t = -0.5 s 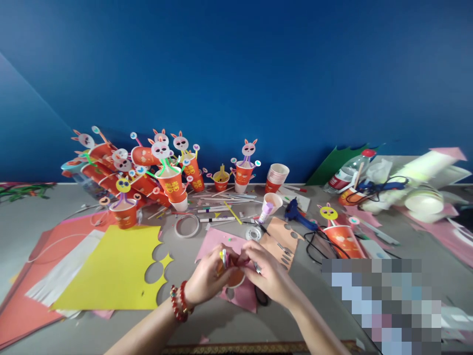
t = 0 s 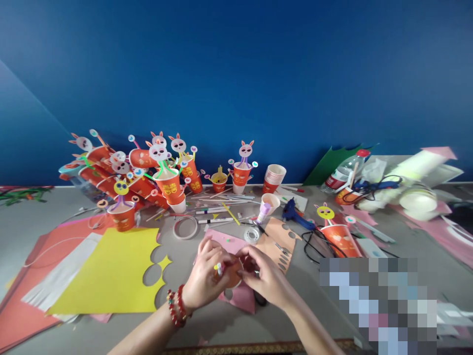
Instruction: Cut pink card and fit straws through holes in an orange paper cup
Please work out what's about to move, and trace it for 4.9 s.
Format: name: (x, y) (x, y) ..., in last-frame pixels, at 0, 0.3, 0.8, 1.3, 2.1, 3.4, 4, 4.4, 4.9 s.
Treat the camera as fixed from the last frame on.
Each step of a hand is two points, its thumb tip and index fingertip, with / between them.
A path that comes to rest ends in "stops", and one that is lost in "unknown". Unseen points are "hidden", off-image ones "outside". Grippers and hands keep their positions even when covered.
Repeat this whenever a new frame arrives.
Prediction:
left hand: (227, 267)/(236, 264) (227, 269)/(237, 265) (229, 270)/(236, 268) (231, 269)/(242, 271) (235, 274)/(234, 252) (217, 250)/(213, 231) (223, 257)/(216, 234) (239, 290)/(230, 243) (235, 296)/(233, 247)
right hand: (242, 272)/(238, 260) (242, 272)/(238, 261) (240, 274)/(238, 262) (238, 273)/(238, 262) (244, 265)/(242, 266) (231, 276)/(226, 274) (236, 266)/(238, 268) (249, 246)/(245, 228) (245, 246)/(241, 239)

